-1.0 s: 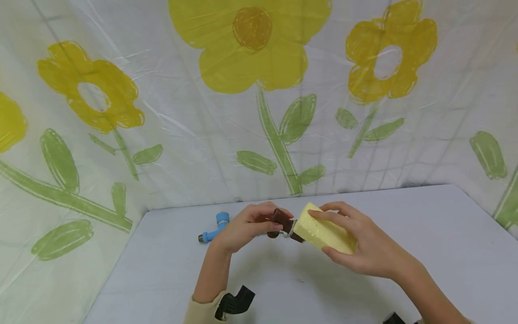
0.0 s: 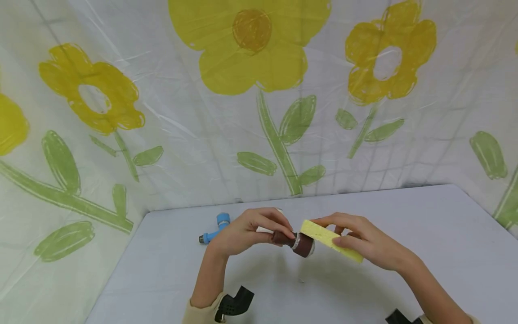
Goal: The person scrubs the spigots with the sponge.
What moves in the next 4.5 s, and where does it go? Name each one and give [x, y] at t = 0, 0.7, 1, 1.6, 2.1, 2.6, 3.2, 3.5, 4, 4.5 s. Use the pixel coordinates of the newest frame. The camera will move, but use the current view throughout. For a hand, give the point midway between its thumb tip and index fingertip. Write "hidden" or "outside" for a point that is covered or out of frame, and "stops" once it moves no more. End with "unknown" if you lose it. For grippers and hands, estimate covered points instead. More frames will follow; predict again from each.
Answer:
yellow sponge: [331, 240] [332, 238] [329, 232] [319, 219] [320, 221] [317, 221] [322, 217] [321, 217] [331, 217] [328, 215]
brown spigot: [291, 241] [291, 239] [289, 230] [280, 220] [279, 207] [279, 207] [278, 208] [285, 222] [293, 220] [294, 218]
left hand: [283, 240] [281, 237] [282, 226] [277, 207] [271, 200] [271, 201] [272, 202] [289, 209] [289, 205] [289, 203]
right hand: [318, 230] [320, 226] [318, 224] [313, 229] [311, 228] [310, 229] [317, 226] [317, 222] [328, 206] [327, 212]

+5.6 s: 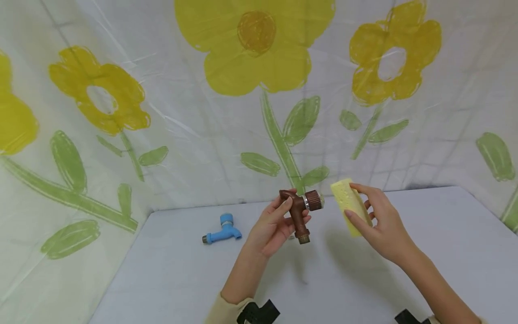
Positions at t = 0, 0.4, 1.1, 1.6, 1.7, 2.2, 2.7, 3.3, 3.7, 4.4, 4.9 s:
yellow sponge: [350, 207] [358, 206] [366, 206] [369, 206] [370, 206] [374, 205] [376, 205] [377, 206] [378, 206] [359, 208] [342, 207]
brown spigot: [299, 211] [301, 203] [319, 214] [327, 217] [327, 216] [331, 222] [331, 223] [331, 222] [331, 223] [319, 227] [319, 227]
left hand: [291, 196] [290, 192] [323, 210] [333, 222] [333, 222] [335, 227] [331, 220] [332, 216] [328, 217] [291, 216] [273, 221]
right hand: [345, 199] [352, 199] [361, 199] [364, 199] [365, 198] [369, 197] [371, 198] [373, 198] [373, 198] [352, 200] [334, 200]

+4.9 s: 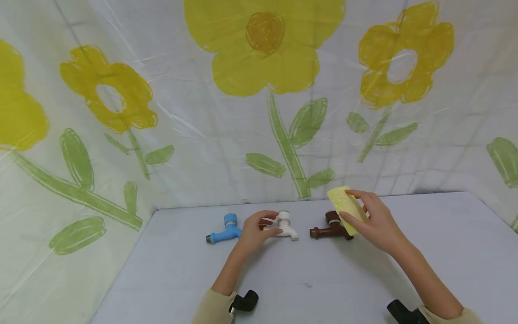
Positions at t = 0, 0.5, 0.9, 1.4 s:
yellow sponge: [347, 210] [328, 207] [316, 210] [313, 216]
left hand: [277, 222] [272, 231] [270, 233] [266, 230]
right hand: [340, 203] [321, 200] [309, 204] [307, 209]

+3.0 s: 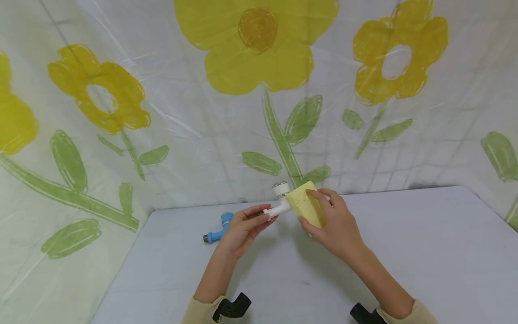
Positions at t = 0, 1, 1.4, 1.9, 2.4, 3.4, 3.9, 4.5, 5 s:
yellow sponge: [306, 207] [294, 215] [295, 214] [295, 214] [296, 217] [291, 222] [292, 219] [294, 218] [297, 217]
white spigot: [280, 204] [281, 200] [282, 200] [281, 200] [279, 201] [275, 208] [277, 210] [279, 214] [278, 218]
right hand: [299, 207] [288, 217] [288, 216] [287, 217] [290, 212] [287, 213] [288, 211] [289, 209] [292, 208]

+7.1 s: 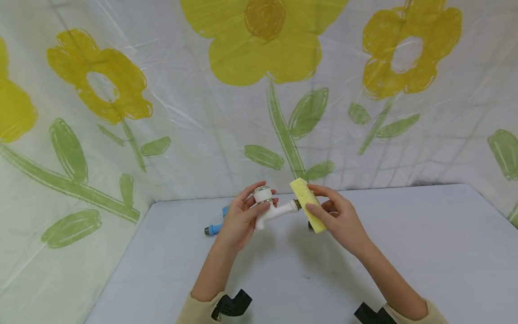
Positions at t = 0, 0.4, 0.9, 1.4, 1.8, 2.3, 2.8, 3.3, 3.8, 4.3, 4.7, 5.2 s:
yellow sponge: [308, 205] [310, 203] [311, 205] [308, 206] [306, 206] [301, 209] [299, 209] [292, 216] [291, 218] [299, 212] [298, 215] [297, 216]
white spigot: [272, 210] [274, 211] [275, 211] [272, 210] [271, 208] [272, 209] [272, 208] [269, 206] [267, 198] [276, 205] [270, 199] [267, 199]
right hand: [304, 195] [305, 192] [304, 197] [302, 202] [300, 203] [295, 209] [292, 210] [286, 216] [284, 221] [292, 214] [291, 217] [289, 219]

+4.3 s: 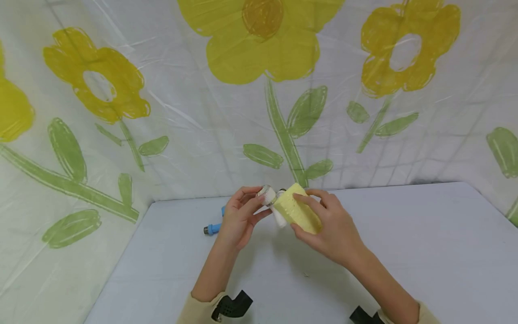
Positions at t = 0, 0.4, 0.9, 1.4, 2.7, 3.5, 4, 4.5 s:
yellow sponge: [298, 211] [296, 214] [296, 214] [299, 211] [297, 211] [298, 209] [291, 220] [300, 219]
white spigot: [274, 204] [269, 198] [266, 198] [266, 199] [273, 196] [273, 197] [258, 189] [255, 187]
left hand: [259, 195] [259, 192] [264, 195] [260, 193] [259, 192] [258, 192] [240, 187] [235, 184]

